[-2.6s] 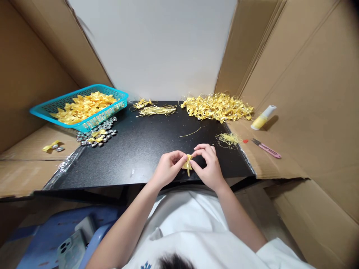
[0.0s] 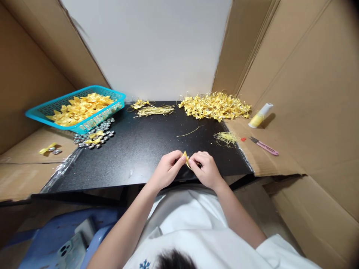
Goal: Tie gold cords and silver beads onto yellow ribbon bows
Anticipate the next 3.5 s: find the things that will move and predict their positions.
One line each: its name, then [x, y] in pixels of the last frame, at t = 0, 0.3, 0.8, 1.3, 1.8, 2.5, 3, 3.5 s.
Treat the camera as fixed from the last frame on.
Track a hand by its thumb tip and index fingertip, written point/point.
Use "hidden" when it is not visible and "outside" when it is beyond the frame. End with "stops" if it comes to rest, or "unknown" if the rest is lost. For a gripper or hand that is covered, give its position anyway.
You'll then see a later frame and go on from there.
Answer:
left hand: [187, 157]/[183, 167] [186, 155]/[184, 165] [187, 158]/[186, 165] [181, 160]/[181, 163] [185, 159]/[187, 160] stops

